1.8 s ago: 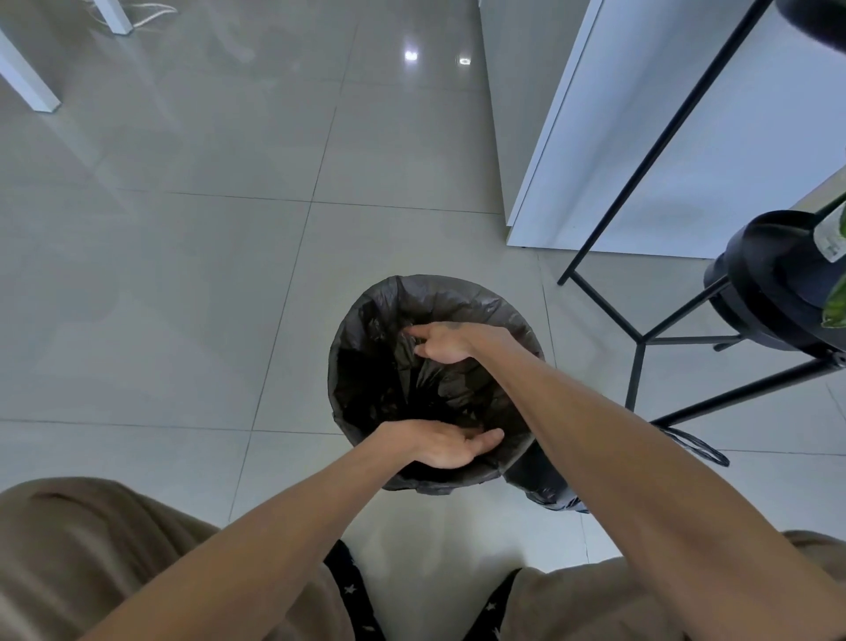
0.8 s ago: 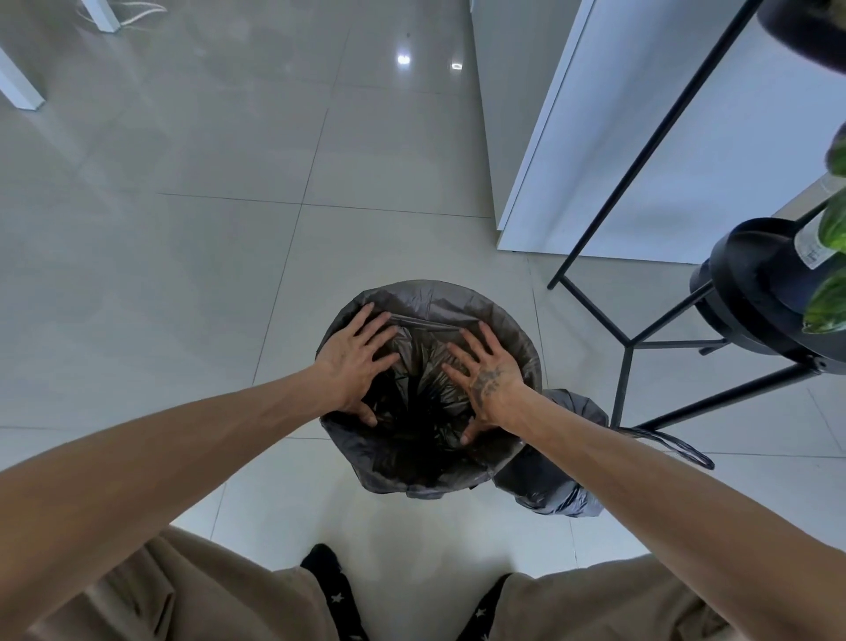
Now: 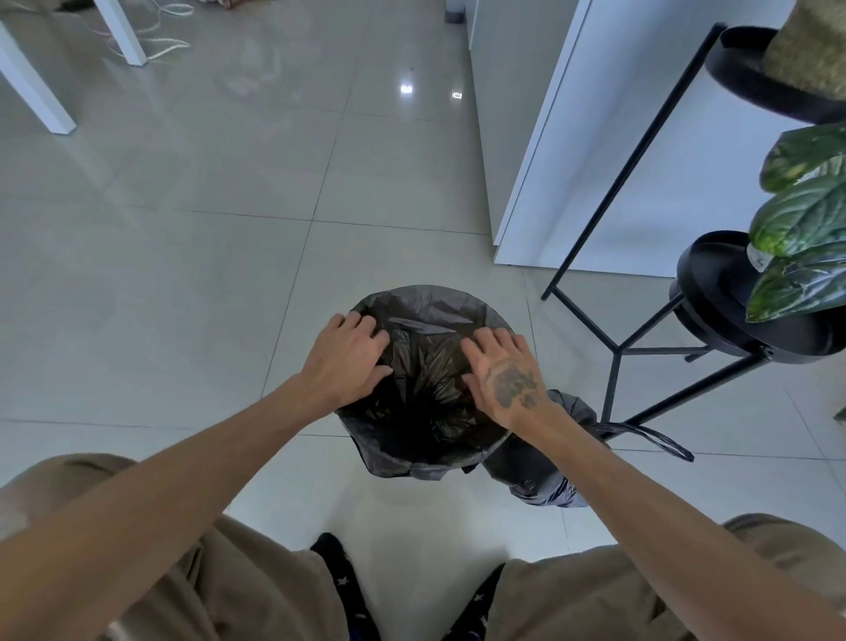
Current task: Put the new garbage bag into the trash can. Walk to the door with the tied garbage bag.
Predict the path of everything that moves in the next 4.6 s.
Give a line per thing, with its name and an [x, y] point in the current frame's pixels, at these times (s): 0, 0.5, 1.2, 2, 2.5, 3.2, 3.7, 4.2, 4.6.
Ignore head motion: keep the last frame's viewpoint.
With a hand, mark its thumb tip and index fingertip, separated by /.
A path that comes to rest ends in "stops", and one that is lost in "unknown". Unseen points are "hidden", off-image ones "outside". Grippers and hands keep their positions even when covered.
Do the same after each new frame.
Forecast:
black garbage bag liner: [426, 381] [427, 381] [455, 301] [521, 256] [514, 254] stops
white trash can: [426, 397] [426, 397] [452, 322] [513, 278] [503, 281] stops
tied black garbage bag: [539, 463] [539, 463] [539, 463] [539, 463] [539, 463] [554, 463] [734, 523] outside outside
left hand: [393, 367]/[377, 338] [379, 384]/[320, 374] [408, 302]/[374, 310] [483, 237]/[456, 249] [509, 300]/[491, 314] [531, 426]/[515, 437] [719, 415]/[682, 443] outside outside
right hand: [469, 377]/[470, 349] [493, 397]/[531, 403] [527, 311]/[545, 328] [583, 266]/[591, 282] [577, 346]/[579, 350] [639, 468]/[641, 447] outside outside outside

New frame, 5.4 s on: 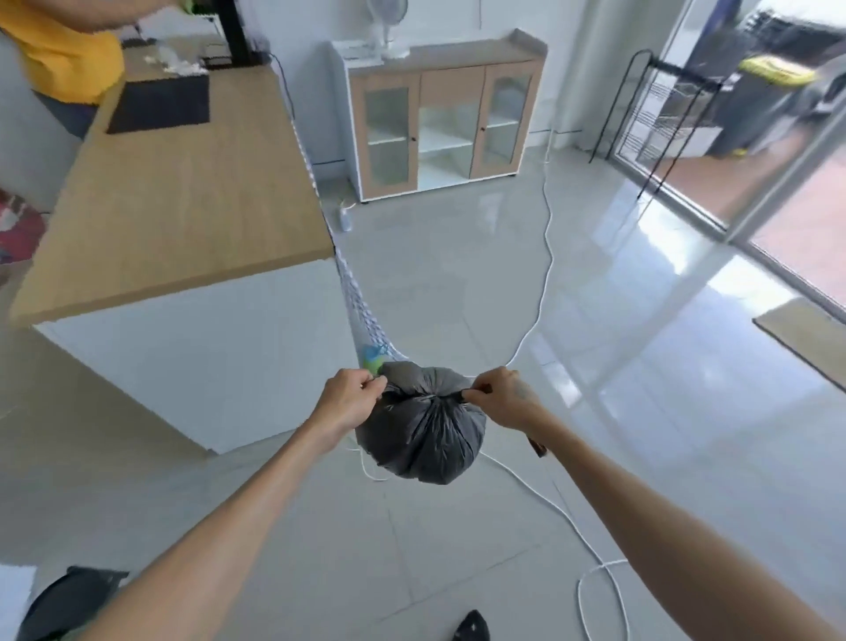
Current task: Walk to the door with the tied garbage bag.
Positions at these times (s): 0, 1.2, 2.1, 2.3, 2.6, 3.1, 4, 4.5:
tied black garbage bag: [422, 423] [706, 260] [769, 190] [776, 172] [781, 158] [783, 147] [782, 142] [770, 166]
left hand: [380, 379]/[368, 405] [722, 197]/[707, 201] [783, 135]/[766, 144] [796, 119]/[782, 125] [796, 113]/[784, 115] [793, 108]/[787, 109] [792, 105]/[789, 107] [774, 135]/[770, 137]
right hand: [469, 394]/[474, 406] [791, 249]/[785, 258] [845, 163]/[845, 180] outside/[845, 163] outside/[841, 152] [839, 127]/[833, 137] [833, 133]/[826, 132] [812, 159]/[810, 158]

